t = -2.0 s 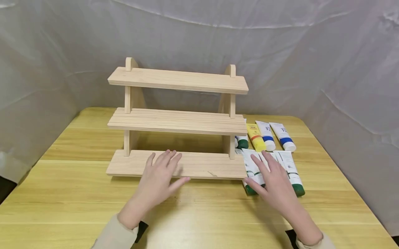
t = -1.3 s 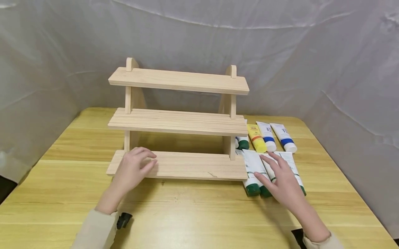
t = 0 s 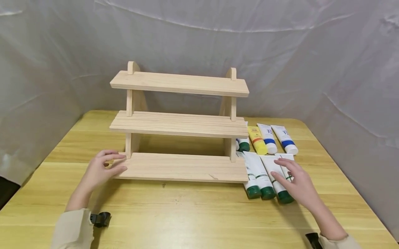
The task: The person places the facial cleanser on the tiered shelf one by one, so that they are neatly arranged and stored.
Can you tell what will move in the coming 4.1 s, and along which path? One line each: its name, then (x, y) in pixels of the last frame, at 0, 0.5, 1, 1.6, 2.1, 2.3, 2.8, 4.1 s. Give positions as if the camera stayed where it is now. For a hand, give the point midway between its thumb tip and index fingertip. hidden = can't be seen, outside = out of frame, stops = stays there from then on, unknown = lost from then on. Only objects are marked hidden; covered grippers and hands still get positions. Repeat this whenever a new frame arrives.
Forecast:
white tube with green cap: (289, 172) (289, 172) (289, 172) (289, 172) (291, 176) (291, 176) (292, 177) (287, 159)
right hand: (274, 167) (283, 166) (290, 165) (293, 169) (291, 170) (290, 170) (288, 172) (289, 153)

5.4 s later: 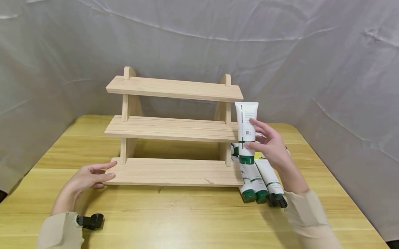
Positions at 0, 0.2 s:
white tube with green cap: (247, 132) (239, 129)
right hand: (248, 131) (241, 127)

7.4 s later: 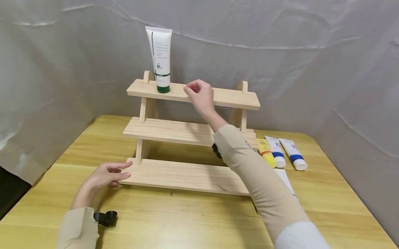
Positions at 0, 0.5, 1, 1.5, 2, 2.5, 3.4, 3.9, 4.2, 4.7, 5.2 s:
white tube with green cap: (286, 183) (286, 183) (286, 183) (286, 183) (286, 183) (286, 183) (286, 183) (291, 194) (292, 195) (295, 187) (295, 175)
right hand: (186, 87) (215, 97) (244, 117) (264, 134) (281, 154) (292, 171) (286, 186) (287, 185) (288, 185) (295, 177) (293, 167)

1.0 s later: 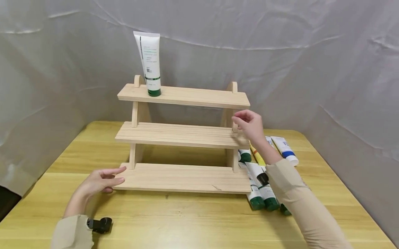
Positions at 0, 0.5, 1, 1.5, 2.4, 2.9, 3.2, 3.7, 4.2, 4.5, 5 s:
white tube with green cap: (278, 186) (278, 186) (278, 186) (278, 186) (278, 186) (281, 189) (282, 190) (285, 181) (284, 170) (279, 161) (271, 148)
right hand: (234, 116) (254, 132) (272, 151) (283, 167) (279, 182) (280, 181) (281, 181) (286, 173) (285, 163) (281, 156) (272, 143)

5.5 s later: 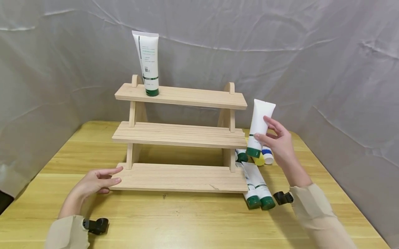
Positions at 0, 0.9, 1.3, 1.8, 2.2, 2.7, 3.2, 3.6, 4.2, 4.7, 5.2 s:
white tube with green cap: (259, 128) (233, 93) (218, 81) (204, 71) (195, 67) (184, 65) stops
right hand: (260, 124) (233, 92) (218, 81) (203, 72) (193, 69) (182, 68) (183, 73) (187, 72) (214, 87) (230, 99) (244, 113)

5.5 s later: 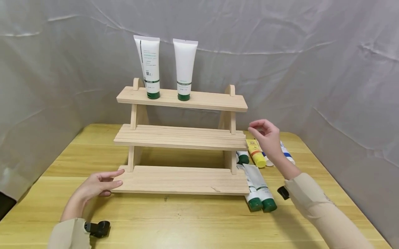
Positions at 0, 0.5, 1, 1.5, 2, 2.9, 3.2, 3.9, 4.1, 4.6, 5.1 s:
white tube with green cap: (260, 187) (260, 187) (260, 187) (260, 187) (260, 187) (266, 189) (267, 191) (266, 187) (269, 180) (274, 157) (271, 137)
right hand: (251, 126) (262, 145) (270, 165) (264, 177) (261, 181) (262, 183) (263, 186) (264, 181) (267, 174) (274, 153) (271, 134)

